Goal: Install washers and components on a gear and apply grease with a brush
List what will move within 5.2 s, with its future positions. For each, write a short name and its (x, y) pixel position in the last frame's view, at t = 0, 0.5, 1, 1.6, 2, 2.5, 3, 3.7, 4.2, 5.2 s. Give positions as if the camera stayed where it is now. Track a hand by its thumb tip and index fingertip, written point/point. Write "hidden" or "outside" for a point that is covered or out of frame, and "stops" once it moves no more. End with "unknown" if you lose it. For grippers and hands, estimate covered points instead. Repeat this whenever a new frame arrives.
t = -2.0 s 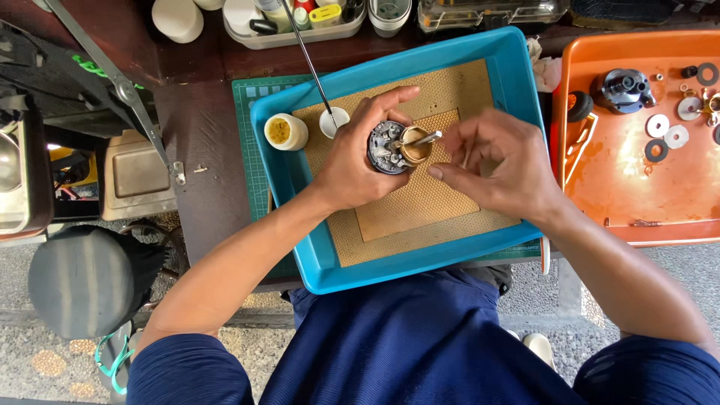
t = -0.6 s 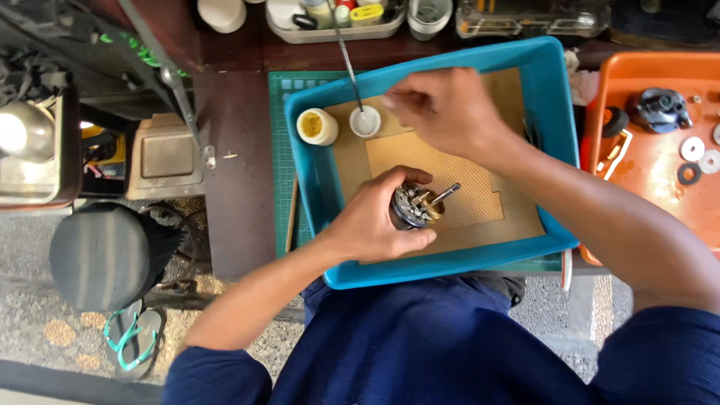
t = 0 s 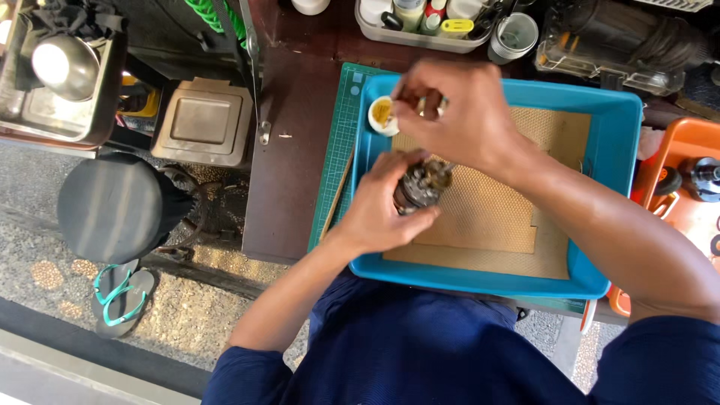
fishing reel side plate with brass gear: (422, 186) (421, 177) (451, 165) (481, 167) stops
thin black-handled brush: (403, 81) (396, 59) (555, 196) (548, 241) (548, 236) (549, 235) (539, 237) (536, 239) (531, 241) (524, 243)
left hand: (435, 210)/(427, 156) (435, 200)/(432, 149) (460, 194)/(462, 128) (481, 190)/(496, 137) stops
right hand: (398, 104)/(402, 106) (394, 101)/(400, 95) (528, 179)/(534, 175) (515, 200)/(520, 208) (516, 195)/(521, 203) (517, 196)/(521, 204) (513, 199)/(518, 208) (509, 200)/(517, 211) (506, 199)/(515, 210) (506, 202)/(507, 210)

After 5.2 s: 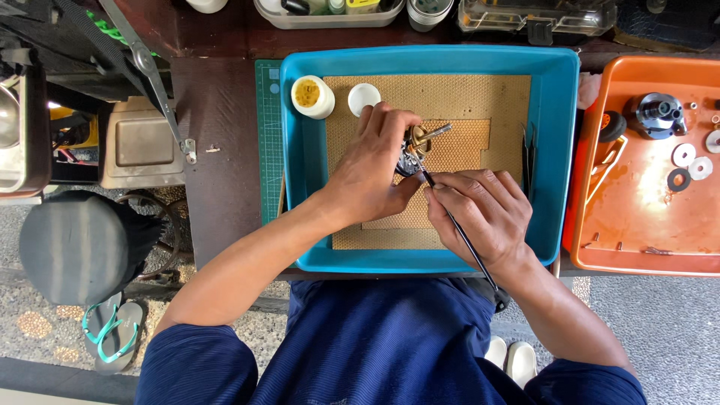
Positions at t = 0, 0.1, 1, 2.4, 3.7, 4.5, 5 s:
fishing reel side plate with brass gear: (411, 151) (412, 151) (410, 151) (412, 153) (413, 165) stops
thin black-handled brush: (456, 225) (457, 225) (456, 223) (495, 205) (510, 174) (515, 165) (512, 172)
left hand: (412, 174)/(416, 115) (413, 173)/(413, 115) (417, 173)/(411, 115) (425, 177)/(424, 107) (415, 188)/(422, 137) (412, 192)/(430, 118) (410, 193)/(425, 139)
right hand: (432, 185)/(433, 194) (432, 184)/(433, 195) (441, 188)/(433, 199) (459, 181)/(472, 186) (465, 162)/(468, 165) (465, 161)/(470, 174) (461, 165)/(464, 172)

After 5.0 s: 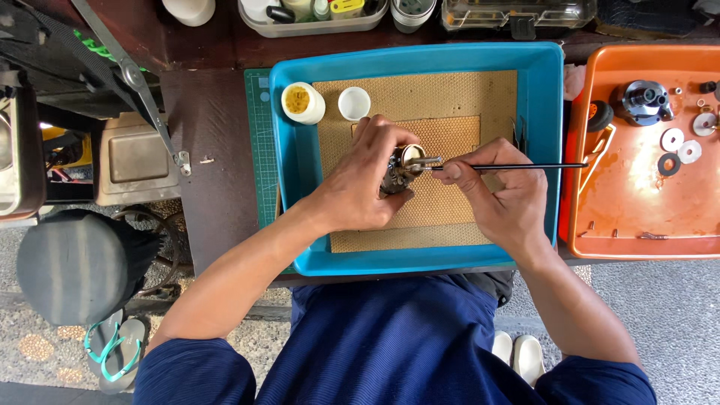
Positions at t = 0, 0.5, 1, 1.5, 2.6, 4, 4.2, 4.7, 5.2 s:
fishing reel side plate with brass gear: (402, 169) (399, 168) (392, 184) (396, 177) (419, 170) stops
thin black-handled brush: (502, 166) (523, 164) (292, 70) (457, 87) (568, 181) (567, 191) (547, 206) (533, 209) (530, 220)
left hand: (404, 193)/(415, 139) (418, 200)/(409, 140) (396, 217)/(407, 162) (406, 214)/(414, 139) (423, 201)/(430, 139) (425, 210)/(431, 150) (436, 209)/(445, 127) (432, 210)/(439, 147) (428, 210)/(431, 147)
right hand: (451, 163)/(455, 170) (477, 157)/(476, 172) (300, 88)/(301, 85) (431, 83)/(429, 90) (489, 172)/(494, 188) (480, 173)/(488, 186) (469, 185)/(476, 192) (466, 183)/(475, 186) (462, 186)/(473, 196)

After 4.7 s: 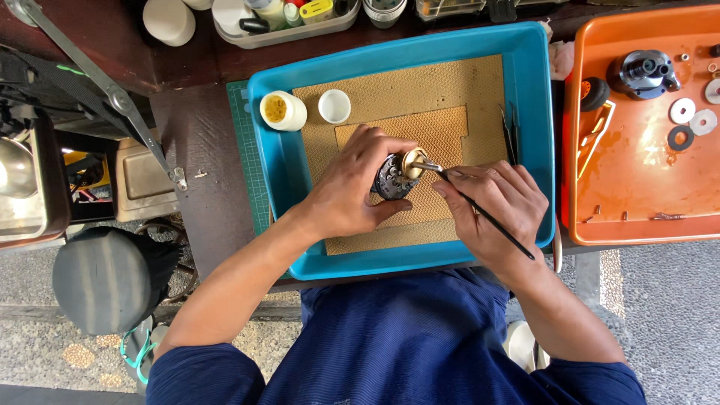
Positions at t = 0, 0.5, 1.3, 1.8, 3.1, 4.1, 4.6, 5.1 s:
fishing reel side plate with brass gear: (398, 174) (396, 172) (397, 172) (396, 173) (405, 161) hidden hidden hidden
thin black-handled brush: (475, 207) (466, 218) (480, 214) (495, 194) (320, 56) stops
small metal spring: (660, 216) (660, 216) (660, 216) (660, 216) (660, 216) (660, 216) (668, 213) (676, 210)
small metal spring: (675, 216) (675, 216) (675, 216) (675, 216) (675, 216) (675, 216) (697, 214) outside
left hand: (414, 207)/(415, 142) (410, 207)/(406, 144) (416, 206)/(413, 125) (409, 205)/(417, 138) (429, 202)/(394, 140) (641, 194)/(651, 181) (665, 194)/(658, 202) (670, 205)/(685, 219)
right hand: (439, 178)/(449, 180) (435, 182)/(448, 191) (446, 181)/(453, 192) (440, 177)/(445, 183) (315, 66)/(368, 74) outside (683, 215)/(692, 215) outside

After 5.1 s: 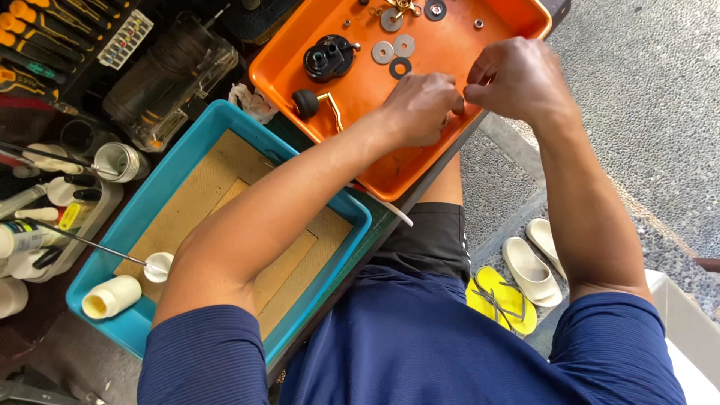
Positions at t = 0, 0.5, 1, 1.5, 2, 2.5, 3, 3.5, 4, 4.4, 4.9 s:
black drag washer: (434, 10) (434, 10) (434, 10) (434, 10) (434, 10) (434, 10) (434, 10) (434, 10) (434, 10) (445, 4) (394, 105)
silver metal washer: (391, 20) (391, 20) (391, 20) (391, 20) (391, 20) (391, 20) (391, 20) (396, 23) (394, 78) stops
small metal spring: (452, 113) (389, 153) (310, 203) (210, 266) (218, 263) (217, 262) hidden hidden hidden hidden hidden
small metal spring: (466, 97) (398, 142) (319, 195) (226, 257) (231, 254) (231, 253) hidden hidden hidden hidden hidden
left hand: (441, 116)/(461, 114) (398, 101)/(414, 91) (177, 269)/(189, 262) (204, 273)/(201, 265) (214, 268)/(207, 267) (213, 267)/(204, 266) (206, 270)/(192, 261) (210, 271)/(189, 250) (212, 253)/(194, 234) stops
right hand: (475, 89)/(473, 86) (440, 80)/(440, 78) (247, 241)/(251, 234) (231, 254)/(228, 251) (236, 246)/(234, 249) (235, 245)/(238, 247) (246, 236)/(250, 230) (425, 55)/(393, 20) (454, 60)/(426, 41) (437, 10)/(446, 2) (395, 45)/(395, 33)

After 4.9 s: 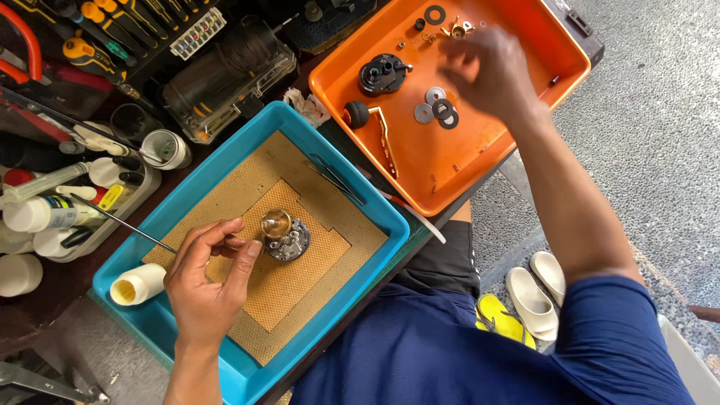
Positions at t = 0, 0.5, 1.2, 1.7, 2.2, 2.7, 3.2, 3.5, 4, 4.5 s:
black drag washer: (434, 15) (439, 6) (440, 102) (426, 122) (400, 101) (259, 203) (252, 225) stops
left hand: (252, 243)/(240, 224) (303, 203)/(294, 180) (423, 111)/(426, 99) (412, 117)/(409, 113) (396, 94)/(401, 95) (237, 204)/(241, 195) (228, 235)/(232, 222) (231, 238)/(235, 226) (236, 238)/(237, 227) (243, 236)/(240, 228)
right hand: (440, 66)/(442, 56) (432, 18)/(433, 6) (447, 107)/(448, 94) (435, 117)/(438, 112) (410, 100)/(413, 91) (269, 209)/(259, 188) (264, 228)/(245, 214) (267, 230)/(247, 216) (265, 226)/(255, 219) (266, 224)/(255, 220)

